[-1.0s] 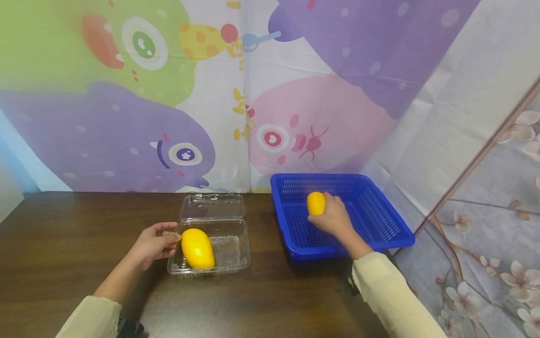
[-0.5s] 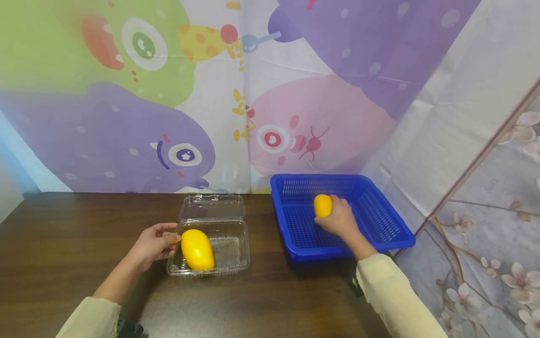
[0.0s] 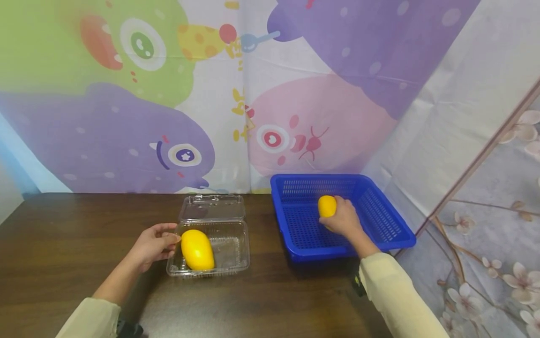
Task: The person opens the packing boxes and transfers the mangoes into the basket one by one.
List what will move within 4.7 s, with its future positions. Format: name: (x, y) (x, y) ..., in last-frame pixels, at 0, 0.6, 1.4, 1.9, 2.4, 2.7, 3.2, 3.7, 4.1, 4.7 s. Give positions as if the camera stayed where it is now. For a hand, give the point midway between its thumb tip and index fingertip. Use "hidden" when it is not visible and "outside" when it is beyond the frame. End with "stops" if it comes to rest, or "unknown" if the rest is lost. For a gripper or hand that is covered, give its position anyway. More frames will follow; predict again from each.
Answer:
yellow mango: (329, 211) (335, 213) (341, 215) (346, 216) (349, 218) (351, 218) (356, 220) stops
right hand: (324, 206) (329, 207) (334, 208) (338, 210) (342, 211) (343, 212) (348, 213) stops

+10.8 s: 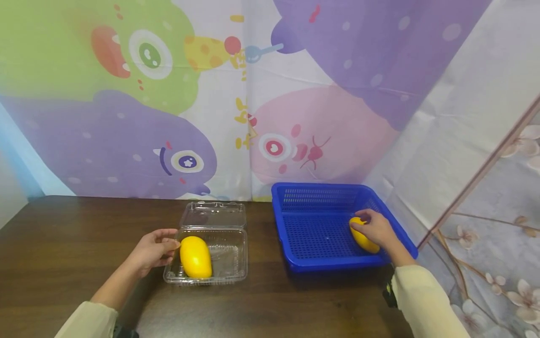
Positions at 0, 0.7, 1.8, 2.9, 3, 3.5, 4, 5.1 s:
right hand: (346, 217) (343, 216) (329, 213) (318, 213) (317, 213) (311, 213) (303, 213) (288, 216)

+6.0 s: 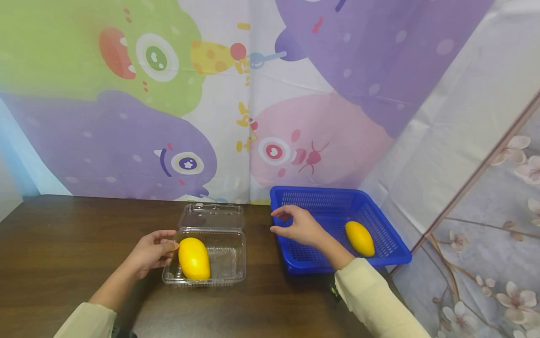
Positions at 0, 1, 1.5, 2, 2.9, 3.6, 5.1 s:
right hand: (269, 220) (252, 227) (244, 231) (234, 235) (218, 245) (210, 244) (195, 243)

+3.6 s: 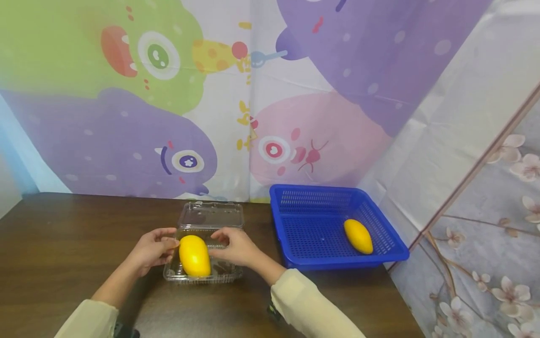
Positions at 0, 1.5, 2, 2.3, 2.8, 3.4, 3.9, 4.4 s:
yellow mango: (195, 256) (195, 256) (194, 256) (194, 256) (192, 254) (191, 255) (198, 249) (204, 244)
right hand: (211, 242) (195, 241) (192, 241) (190, 242) (188, 245) (189, 246) (196, 239) (201, 234)

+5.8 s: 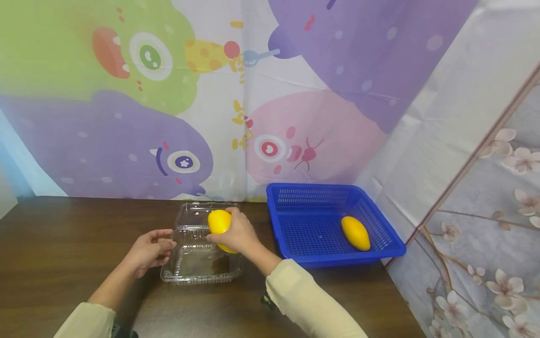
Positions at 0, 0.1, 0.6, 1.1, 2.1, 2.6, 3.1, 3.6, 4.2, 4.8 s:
yellow mango: (223, 229) (224, 228) (232, 223) (238, 222) (250, 216) (257, 214) (264, 214) (273, 213) (281, 215) (289, 215)
right hand: (218, 220) (219, 219) (227, 214) (232, 212) (245, 207) (251, 205) (258, 205) (266, 204) (274, 205) (282, 206)

